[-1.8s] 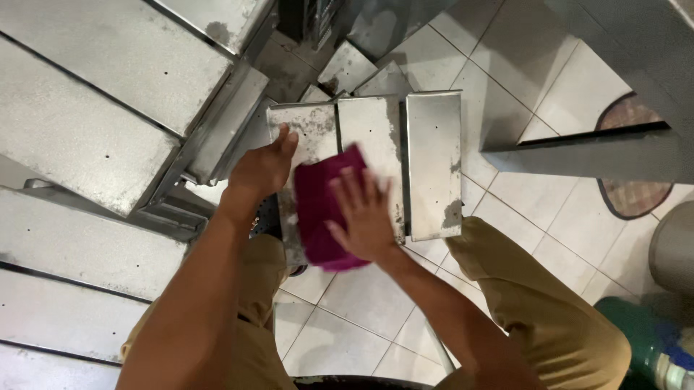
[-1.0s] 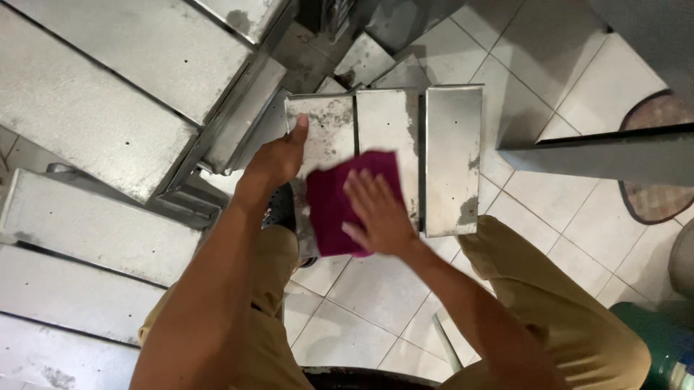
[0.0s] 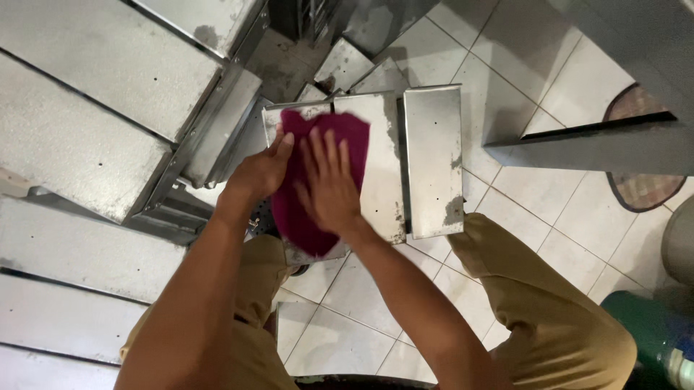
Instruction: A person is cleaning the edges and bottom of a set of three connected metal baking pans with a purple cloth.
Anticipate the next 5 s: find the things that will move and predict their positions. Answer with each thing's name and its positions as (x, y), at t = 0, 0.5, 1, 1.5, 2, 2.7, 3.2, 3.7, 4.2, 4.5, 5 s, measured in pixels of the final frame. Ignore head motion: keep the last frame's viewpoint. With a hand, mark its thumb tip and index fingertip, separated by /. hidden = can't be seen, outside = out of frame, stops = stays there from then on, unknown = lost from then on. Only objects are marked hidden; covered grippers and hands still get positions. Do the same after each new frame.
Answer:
purple cloth: (319, 179) (356, 164) (354, 217) (355, 151) (393, 185) (432, 158) (440, 182) (450, 204) (502, 252) (494, 275) (498, 262)
set of three connected metal baking pans: (367, 170) (367, 166) (372, 168) (372, 167) (372, 167) (375, 161) (377, 164) (380, 174) (408, 229) (400, 262) (403, 243)
left hand: (294, 133)/(278, 136) (302, 194)/(284, 124) (301, 164)/(283, 122) (303, 173)/(289, 119) (301, 175)/(286, 120) (305, 173)/(287, 120) (307, 174)/(285, 123) (309, 183)/(275, 189) (300, 281)/(303, 261) (308, 318)/(303, 291) (313, 319)/(291, 273)
right hand: (294, 181)/(300, 140) (347, 152)/(359, 119) (344, 246)/(340, 212) (341, 137)/(346, 102) (383, 182)/(398, 150) (439, 143)/(458, 120) (444, 173)/(468, 152) (447, 189)/(450, 187) (513, 235)/(508, 233) (507, 262)/(499, 261) (515, 253)/(505, 248)

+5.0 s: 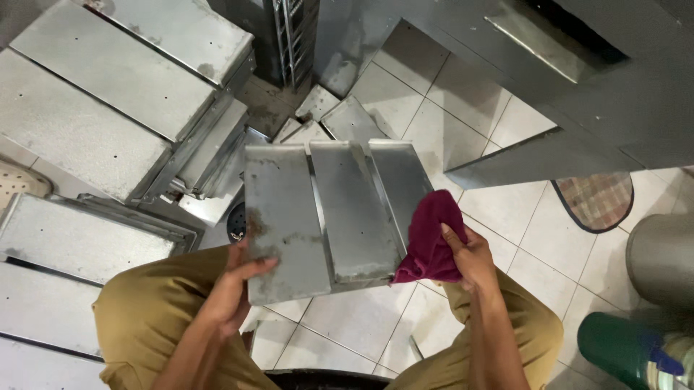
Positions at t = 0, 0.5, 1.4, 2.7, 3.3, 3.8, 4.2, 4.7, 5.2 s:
purple cloth: (432, 238) (423, 243) (392, 234) (350, 234) (354, 221) (326, 240) (414, 197) (404, 202) (304, 237)
set of three connected metal baking pans: (349, 217) (344, 217) (328, 225) (334, 215) (326, 213) (329, 211) (318, 212) (325, 214) (336, 209)
left hand: (271, 268)/(259, 242) (222, 227)/(249, 223) (283, 290)/(250, 247) (267, 260)/(217, 222) (260, 249)/(211, 221) (267, 252)/(249, 232) (260, 250)/(242, 232) (270, 247)/(250, 230) (269, 246)/(253, 228)
right hand: (442, 227)/(437, 227) (427, 227)/(427, 227) (379, 208)/(388, 192) (366, 244)/(376, 215) (376, 206)/(354, 205) (316, 258)/(324, 233) (427, 201)/(426, 183) (408, 209)/(422, 185) (307, 249)/(301, 228)

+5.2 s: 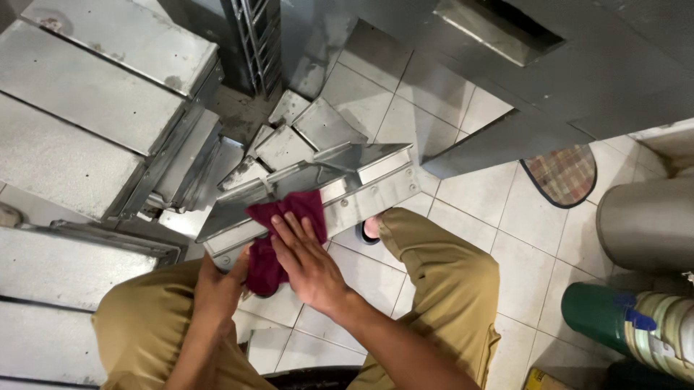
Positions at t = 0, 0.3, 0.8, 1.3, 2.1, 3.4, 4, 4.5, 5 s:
purple cloth: (284, 236) (361, 184) (267, 219) (249, 217) (249, 220) (258, 220) (227, 234) (211, 235) (172, 228)
set of three connected metal baking pans: (311, 206) (301, 205) (299, 194) (310, 193) (313, 198) (316, 199) (312, 205) (304, 196) (276, 198)
left hand: (249, 247)/(233, 232) (248, 235)/(227, 226) (271, 229)/(229, 206) (256, 234)/(253, 198) (258, 227)/(261, 198) (279, 226)/(262, 198) (209, 229)/(197, 226) (178, 232)/(192, 215) (138, 233)/(153, 229)
right hand: (288, 248)/(280, 227) (350, 204)/(358, 177) (343, 227)/(316, 155) (345, 212)/(326, 162) (341, 217)/(325, 163) (335, 223)/(330, 165) (316, 247)/(296, 178) (307, 230)/(273, 163) (355, 228)/(366, 149)

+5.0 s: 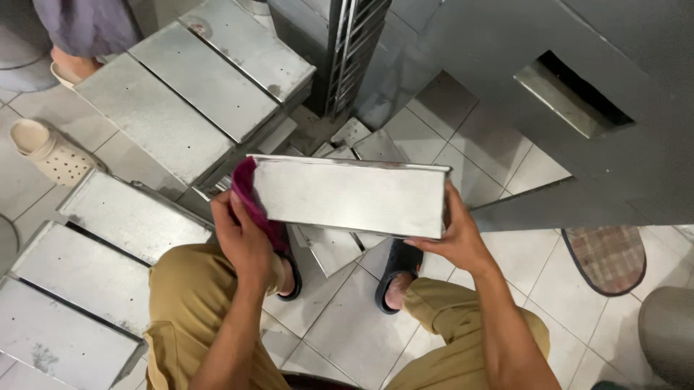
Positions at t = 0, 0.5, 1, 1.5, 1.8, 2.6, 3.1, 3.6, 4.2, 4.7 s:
purple cloth: (254, 200) (315, 201) (395, 213) (458, 225) (441, 233) (375, 263) hidden hidden (371, 189) (412, 182)
set of three connected metal baking pans: (347, 197) (396, 206) (400, 206) (402, 207) (400, 210) (407, 204) (408, 183) (405, 186) (401, 196) (393, 194)
left hand: (233, 196)/(242, 196) (321, 193)/(309, 184) (430, 230)/(435, 199) (486, 247)/(500, 217) (388, 197)/(381, 165) (392, 186)/(387, 164) (388, 184)/(382, 161) (366, 168)/(349, 134) (328, 153)/(334, 142) (326, 154)/(331, 145)
right hand: (407, 242)/(433, 175) (459, 255)/(468, 205) (497, 205)/(488, 193) (505, 208)/(493, 194) (503, 227)/(513, 210) (408, 258)/(399, 262) (376, 283)/(380, 278) (475, 277)/(483, 276) (386, 190)/(379, 184) (405, 197)/(414, 184)

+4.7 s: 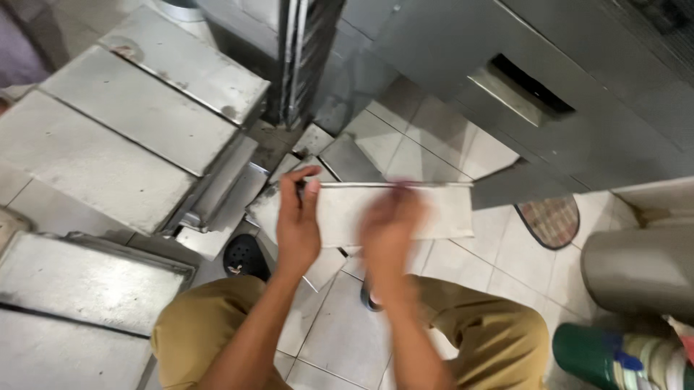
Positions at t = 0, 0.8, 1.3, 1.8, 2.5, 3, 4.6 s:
purple cloth: (399, 197) (391, 233) (337, 209) (379, 208) (388, 228) (333, 213) (450, 215)
set of three connected metal baking pans: (385, 213) (396, 217) (402, 218) (406, 216) (406, 219) stops
left hand: (313, 185)/(314, 173) (318, 188)/(319, 174) (323, 190)/(323, 176) (329, 191)/(326, 176) (328, 191)/(325, 175) (312, 191)/(325, 174) (363, 194)/(353, 193)
right hand: (394, 213)/(401, 200) (402, 202)/(384, 201) (356, 246)/(347, 203) (388, 223)/(388, 207) (401, 220)/(395, 205) (330, 233)/(324, 204) (467, 210)/(464, 203)

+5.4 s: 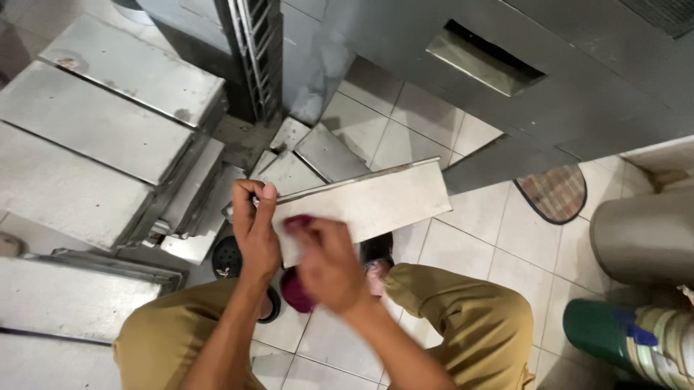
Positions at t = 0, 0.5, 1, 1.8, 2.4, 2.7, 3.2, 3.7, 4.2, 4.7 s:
purple cloth: (298, 263) (282, 231) (342, 226) (430, 206) (402, 230) (438, 261) (387, 264) (335, 283) (312, 288) (312, 274)
set of three connected metal baking pans: (358, 211) (352, 207) (361, 209) (339, 213) (343, 224) (353, 239) (372, 224) (354, 226) (348, 227) (348, 223)
left hand: (270, 185)/(266, 200) (252, 181)/(262, 203) (268, 187)/(268, 205) (280, 199)/(246, 190) (276, 219)/(279, 246) (246, 239)/(248, 233) (256, 235)/(262, 238) (224, 243)/(223, 238) (300, 312)/(270, 258) (295, 312)/(267, 260)
right hand: (312, 246)/(302, 219) (318, 236)/(307, 219) (364, 216)/(361, 210) (448, 185)/(442, 175) (406, 204)/(401, 195) (456, 218)/(446, 199) (396, 244)/(410, 200) (349, 253)/(351, 216) (316, 269)/(306, 248) (309, 276)/(290, 265)

